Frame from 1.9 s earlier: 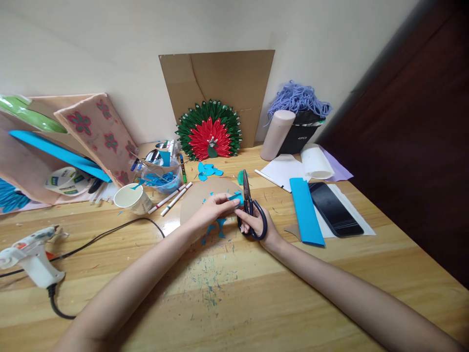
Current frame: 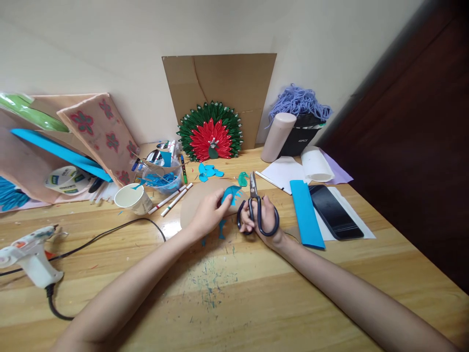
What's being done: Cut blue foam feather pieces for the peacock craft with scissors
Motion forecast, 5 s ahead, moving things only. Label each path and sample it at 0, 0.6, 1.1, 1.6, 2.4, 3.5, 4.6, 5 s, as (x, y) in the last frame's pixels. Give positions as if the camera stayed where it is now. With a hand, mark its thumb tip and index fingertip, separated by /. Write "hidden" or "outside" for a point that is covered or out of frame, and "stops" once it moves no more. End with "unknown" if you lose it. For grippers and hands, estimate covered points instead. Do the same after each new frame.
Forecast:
black scissors: (255, 202) (234, 225) (234, 224) (235, 222) (235, 221) (236, 222) (248, 207) (253, 204)
blue foam feather piece: (232, 194) (217, 189) (220, 189) (217, 188) (221, 191) (221, 199) (233, 207) (234, 205)
left hand: (232, 196)/(227, 207) (219, 191)/(213, 205) (221, 192)/(218, 206) (217, 190)/(217, 205) (220, 191)/(217, 208) (219, 193)/(213, 207) (231, 201)/(223, 214) (238, 208)/(231, 216)
right hand: (263, 194)/(243, 209) (251, 218)/(225, 239) (251, 225)/(229, 238) (241, 229)/(231, 237) (243, 229)/(232, 236) (248, 224)/(232, 236) (238, 209)/(240, 220) (240, 208)/(242, 213)

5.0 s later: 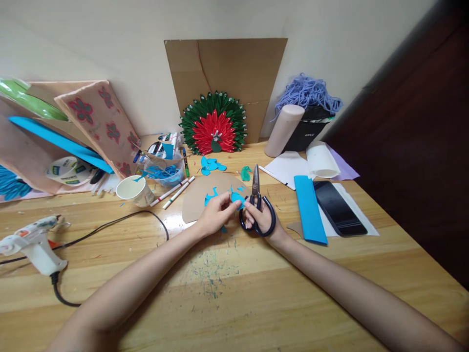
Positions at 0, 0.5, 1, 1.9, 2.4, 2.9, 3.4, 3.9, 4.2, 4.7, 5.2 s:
black scissors: (256, 198) (241, 210) (234, 219) (239, 217) (238, 218) (235, 219) (236, 218) (237, 217) (237, 217) (235, 219) (242, 206)
blue foam feather piece: (237, 198) (221, 191) (222, 190) (228, 192) (225, 189) (219, 186) (222, 189) (223, 189) (222, 189) (217, 185) (216, 185)
left hand: (241, 202)/(233, 210) (229, 189)/(223, 202) (228, 190)/(226, 203) (234, 191)/(233, 209) (229, 187)/(231, 204) (222, 184)/(223, 196) (226, 187)/(227, 196) (228, 188)/(228, 196) (227, 187)/(227, 196) (218, 182)/(214, 196) (216, 182)/(214, 196)
right hand: (243, 202)/(245, 207) (256, 204)/(233, 225) (247, 218)/(229, 233) (253, 219)/(233, 232) (243, 222)/(234, 232) (238, 223)/(233, 232) (245, 222)/(233, 233) (250, 221)/(234, 233) (241, 219)/(234, 232) (237, 224)/(235, 232) (254, 195)/(236, 221)

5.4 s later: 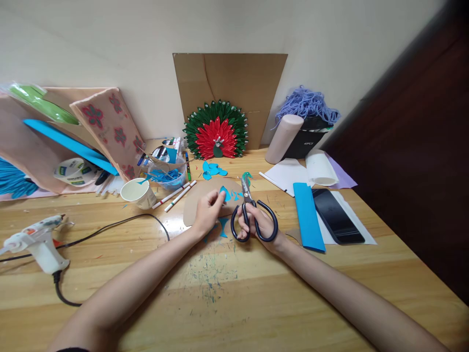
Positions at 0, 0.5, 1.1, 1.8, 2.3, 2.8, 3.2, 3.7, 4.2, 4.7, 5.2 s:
black scissors: (248, 203) (278, 188) (278, 198) (272, 200) stops
blue foam feather piece: (225, 194) (253, 204) (259, 215) (259, 215) (259, 215) (259, 215) hidden hidden hidden (259, 216) (246, 212)
blue foam scrap: (223, 227) (223, 227) (223, 227) (223, 227) (223, 227) (223, 227) (213, 252) (215, 255) (143, 149) hidden hidden
small blue foam trimmings: (220, 201) (219, 200) (229, 220) (201, 192) (163, 155) hidden hidden hidden hidden hidden hidden
left hand: (226, 194)/(220, 207) (231, 204)/(226, 194) (228, 229)/(234, 213) (196, 191)/(200, 190) (157, 163)/(164, 152) (214, 242)/(215, 230) (211, 236)/(220, 235) (223, 237)/(224, 240) (161, 175)/(166, 161) (220, 216)/(215, 198) (212, 217)/(208, 197)
right hand: (247, 200)/(239, 213) (255, 199)/(258, 203) (271, 203)/(279, 205) (233, 199)/(229, 201) (174, 162)/(169, 165) (225, 199)/(222, 197) (229, 210)/(225, 212) (224, 214)/(222, 215) (183, 163)/(177, 165) (259, 211)/(259, 210) (250, 207)/(252, 210)

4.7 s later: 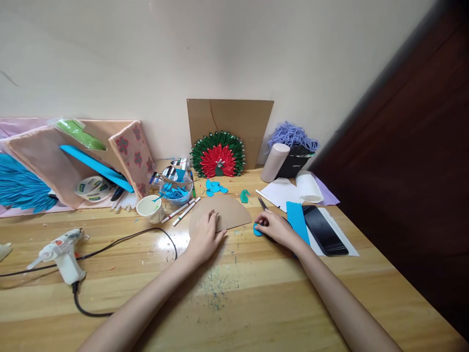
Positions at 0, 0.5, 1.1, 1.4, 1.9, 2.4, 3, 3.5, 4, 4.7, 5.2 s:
blue foam feather piece: (257, 230) (246, 226) (245, 221) (250, 213) stops
green peacock body cutout: (244, 197) (244, 197) (244, 197) (244, 197) (243, 201) (244, 203) (218, 229) (219, 231) (218, 228) (222, 204) (227, 197)
left hand: (223, 230)/(219, 213) (216, 231)/(212, 212) (202, 221)/(196, 208) (211, 231)/(205, 214) (214, 234)/(207, 216) (207, 227)/(206, 217) (206, 226)/(207, 217) (206, 227)/(207, 217) (220, 247)/(226, 242) (220, 245)/(225, 243) (221, 239)/(228, 238)
right hand: (257, 226)/(257, 224) (250, 221)/(251, 224) (252, 218)/(253, 220) (257, 208)/(256, 206) (245, 194)/(247, 192) (244, 201)/(247, 196) (219, 223)/(219, 218) (222, 225)/(221, 220) (222, 224)/(221, 220) (230, 198)/(232, 197) (255, 213)/(256, 211)

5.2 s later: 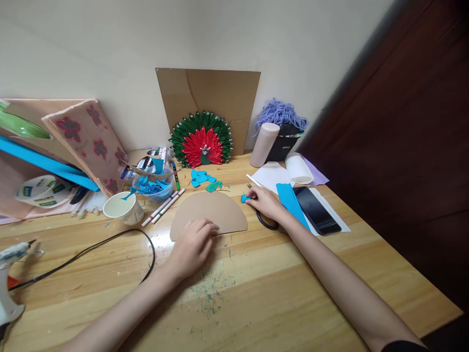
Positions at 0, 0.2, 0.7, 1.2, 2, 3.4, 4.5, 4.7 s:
blue foam feather piece: (244, 198) (239, 204) (232, 208) (231, 210) (234, 214) stops
left hand: (211, 234)/(219, 232) (231, 221)/(228, 214) (234, 211)/(232, 214) (233, 213)/(234, 221) (234, 214)/(238, 225) (238, 215)/(238, 221) (233, 211)/(233, 224) (232, 210)/(233, 223)
right hand: (246, 201)/(247, 198) (240, 206)/(241, 203) (235, 209)/(237, 208) (236, 212)/(234, 209) (239, 215)/(235, 214) (239, 213)/(233, 209) (240, 217)/(231, 215) (239, 214)/(234, 211)

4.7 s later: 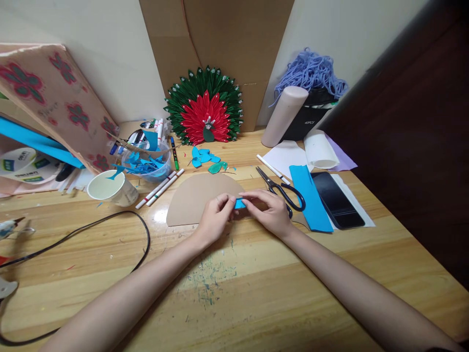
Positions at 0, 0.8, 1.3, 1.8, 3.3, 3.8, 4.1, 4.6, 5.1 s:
left hand: (237, 197)/(237, 211) (239, 199)/(240, 210) (239, 201)/(240, 209) (237, 200)/(239, 207) (236, 203)/(237, 210) (234, 202)/(236, 208) (236, 202)/(237, 207) (239, 196)/(248, 216) (240, 198)/(244, 207)

